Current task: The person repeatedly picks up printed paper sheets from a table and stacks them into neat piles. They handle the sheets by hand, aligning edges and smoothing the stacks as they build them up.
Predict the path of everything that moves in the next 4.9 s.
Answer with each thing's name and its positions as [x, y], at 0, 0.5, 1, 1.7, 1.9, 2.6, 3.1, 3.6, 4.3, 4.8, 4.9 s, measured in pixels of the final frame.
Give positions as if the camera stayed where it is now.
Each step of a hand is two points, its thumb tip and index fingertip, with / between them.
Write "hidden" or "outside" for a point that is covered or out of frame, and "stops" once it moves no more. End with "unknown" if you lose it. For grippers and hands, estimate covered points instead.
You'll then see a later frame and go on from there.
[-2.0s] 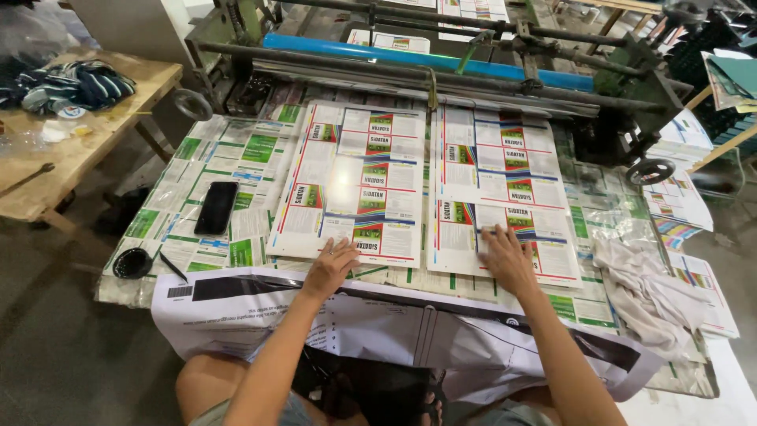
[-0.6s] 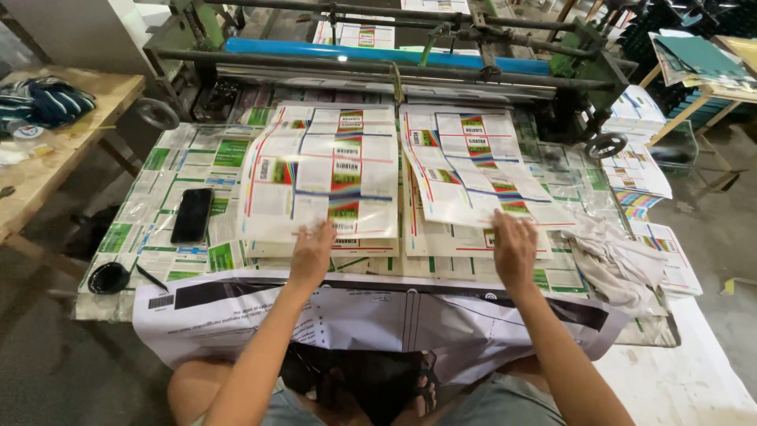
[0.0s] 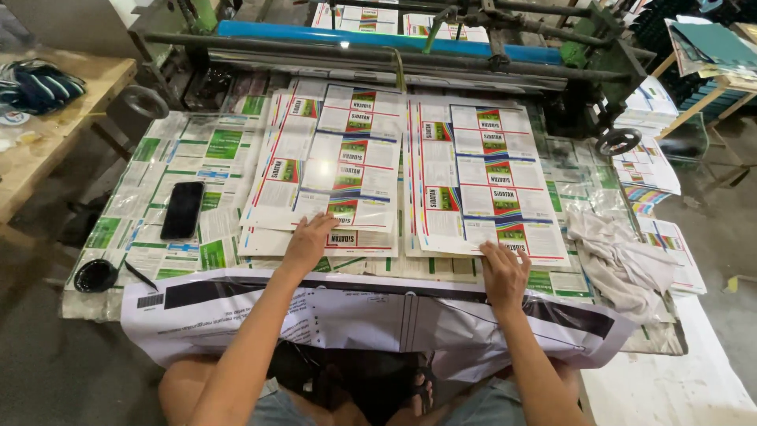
printed paper sheet: [331, 155] [325, 148] [326, 121] [330, 97] [330, 97] hidden hidden hidden hidden hidden hidden
printed paper sheet: [485, 175] [479, 169] [478, 161] [482, 171] [477, 172] [469, 139] [475, 119] [475, 119] hidden hidden hidden
printed paper sheet: hidden hidden [314, 199] [314, 199] [314, 199] [318, 164] [325, 174] [323, 173] [328, 166] [327, 142] [329, 138]
printed paper sheet: hidden hidden hidden hidden hidden [479, 221] [479, 221] [482, 189] [481, 170] stops
left hand: [323, 233]/[336, 222] [323, 229]/[336, 214] [326, 198]/[339, 183] [336, 260]/[332, 242] [331, 259]/[331, 244] [325, 257]/[331, 250] [330, 245]/[325, 241] [328, 247]/[325, 245] [333, 249]/[341, 238] [336, 220]/[340, 212] [338, 214]/[341, 206]
right hand: [482, 257]/[483, 247] [482, 251]/[479, 239] [483, 249]/[481, 235] [481, 261]/[476, 242] [482, 252]/[476, 236] [478, 210]/[472, 194] [476, 262]/[472, 234] [485, 247]/[487, 245] [488, 256]/[484, 246] [484, 252]/[483, 243] [484, 252]/[483, 242]

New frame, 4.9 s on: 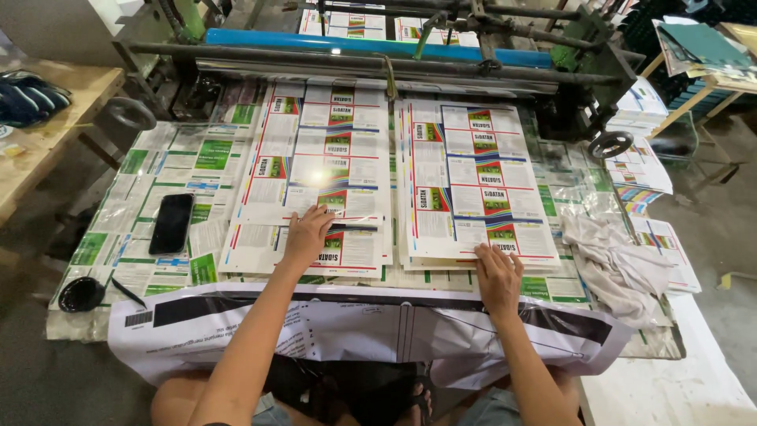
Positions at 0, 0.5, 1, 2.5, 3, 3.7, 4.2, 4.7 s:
printed paper sheet: [318, 148] [322, 127] [327, 119] hidden hidden hidden hidden hidden
printed paper sheet: [475, 175] [475, 170] [489, 178] [469, 137] [467, 129] hidden hidden hidden
printed paper sheet: hidden [308, 221] [308, 221] [302, 181] [302, 201] [287, 203] [310, 177] [323, 142]
printed paper sheet: hidden hidden hidden [478, 228] [473, 204] [472, 179] [482, 186] [482, 181]
left hand: [330, 223]/[333, 215] [335, 199]/[339, 184] [333, 285]/[323, 252] [319, 269]/[320, 255] [319, 262]/[321, 253] [311, 247]/[313, 230] [327, 247]/[332, 236] [332, 215]/[337, 204]
right hand: [478, 261]/[477, 250] [480, 256]/[480, 246] [497, 242]/[498, 230] [456, 230]/[463, 202] [472, 266]/[467, 257] [506, 241]/[506, 230] [483, 271]/[480, 258] [479, 268]/[478, 252]

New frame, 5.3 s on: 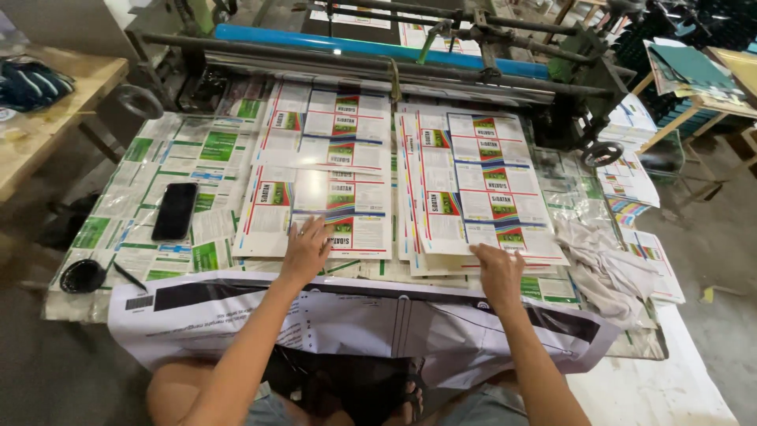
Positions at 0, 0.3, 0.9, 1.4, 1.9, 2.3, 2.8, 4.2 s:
printed paper sheet: [483, 183] [473, 187] [473, 165] [467, 144] [472, 132] [472, 132] hidden hidden
printed paper sheet: [316, 209] [316, 209] [316, 209] [316, 209] [325, 186] [332, 188] [334, 179] [345, 124]
printed paper sheet: hidden hidden hidden [481, 234] [481, 212] [479, 200] [490, 187] [498, 169]
left hand: [330, 242]/[331, 226] [331, 265]/[327, 246] [329, 259]/[328, 244] [329, 260]/[326, 247] [327, 248]/[326, 242] [323, 238]/[319, 236] [319, 238]/[319, 228] [342, 192]/[344, 179]
right hand: [482, 257]/[473, 248] [466, 263]/[462, 250] [463, 237]/[459, 223] [454, 235]/[457, 209] [467, 271]/[465, 253] [466, 264]/[479, 260] [481, 254]/[480, 243] [467, 262]/[468, 246]

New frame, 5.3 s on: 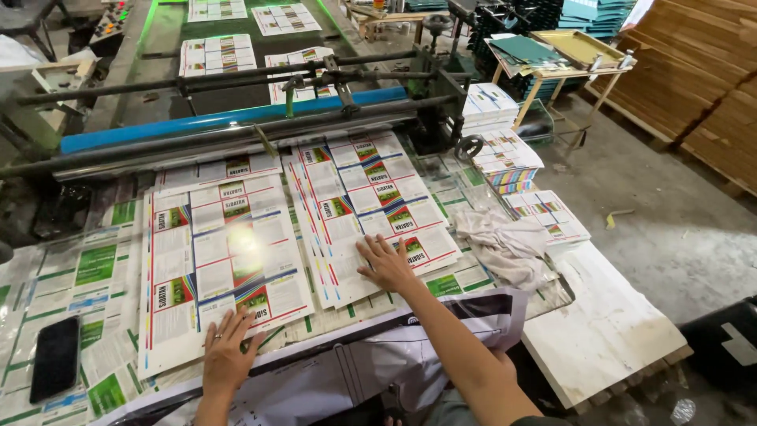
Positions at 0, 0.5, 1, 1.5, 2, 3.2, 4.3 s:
printed paper sheet: [369, 207] [373, 147] [373, 147] [373, 147] hidden hidden hidden
printed paper sheet: [222, 266] [222, 266] [242, 251] [231, 260] [208, 261] [203, 212] [198, 176]
printed paper sheet: hidden [389, 228] [389, 228] [378, 207] [358, 219] [356, 218] [351, 197]
left hand: [263, 335]/[251, 313] [262, 332]/[252, 311] [253, 333]/[252, 320] [250, 329]/[246, 317] [254, 324]/[255, 312] [265, 291]/[259, 275] [271, 337]/[263, 323]
right hand: [358, 269]/[359, 243] [499, 159]/[497, 144] [391, 281]/[379, 248] [387, 267]/[383, 265] [384, 290]/[378, 277] [385, 290]/[379, 277] [374, 262]/[365, 251]

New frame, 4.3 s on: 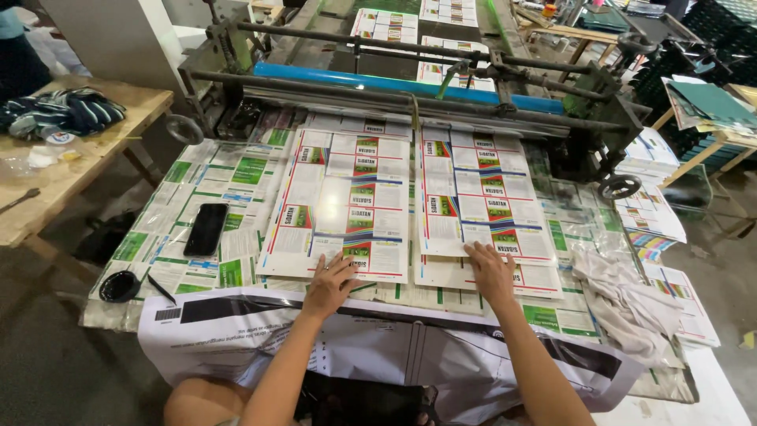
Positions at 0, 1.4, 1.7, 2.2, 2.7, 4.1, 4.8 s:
printed paper sheet: [481, 189] [481, 158] hidden hidden hidden hidden hidden
printed paper sheet: [342, 201] [350, 215] [353, 208] [363, 193] [360, 172] [357, 132] hidden
printed paper sheet: hidden [498, 240] [500, 225] [513, 209] [524, 197] [493, 189] [534, 162]
left hand: [359, 283]/[356, 268] [353, 276]/[352, 272] [351, 253]/[349, 251] [353, 271]/[353, 256] [355, 239]/[355, 228] [363, 282]/[359, 263] [345, 274]/[352, 263]
right hand: [471, 260]/[466, 246] [487, 284]/[485, 285] [486, 281]/[488, 279] [488, 287]/[485, 272] [477, 282]/[480, 270] [471, 269]/[478, 246] [460, 296]/[468, 257]

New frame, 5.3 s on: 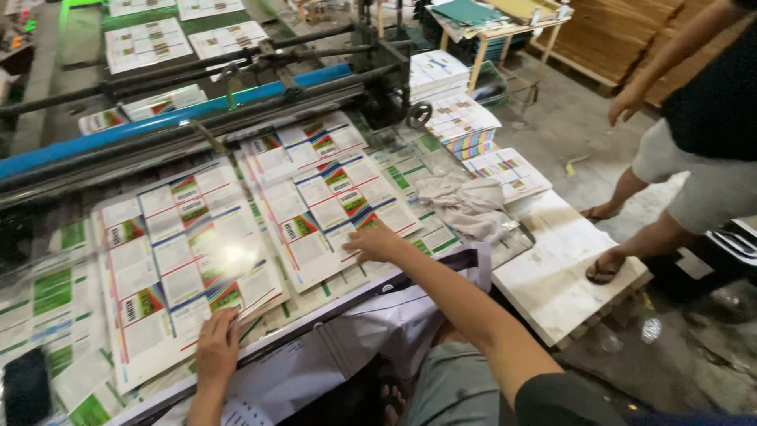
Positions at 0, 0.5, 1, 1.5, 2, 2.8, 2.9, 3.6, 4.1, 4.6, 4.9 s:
printed paper sheet: [189, 263] [210, 245] [222, 226] [207, 244] [170, 272] [146, 274] [145, 268] [129, 231] [101, 212] stops
printed paper sheet: [337, 213] [337, 213] [337, 213] [337, 213] [335, 197] [341, 195] [341, 194] [341, 190] [347, 189] [333, 177] [327, 172]
left hand: [237, 323]/[233, 313] [247, 326]/[245, 311] [252, 317]/[248, 302] [246, 326]/[243, 308] [243, 329]/[239, 313] [235, 323]/[236, 306] [232, 317]/[235, 302] [223, 276]/[225, 265] [246, 306]/[233, 289] [252, 321]/[235, 305] [252, 319]/[236, 305]
right hand: [358, 266]/[342, 249] [460, 118]/[449, 108] [435, 122]/[422, 106] [357, 276]/[341, 247] [361, 266]/[346, 257] [358, 265]/[357, 260] [359, 263]/[358, 261] [357, 252]/[354, 249] [369, 254]/[352, 248] [356, 236]/[340, 230] [349, 229]/[331, 225]

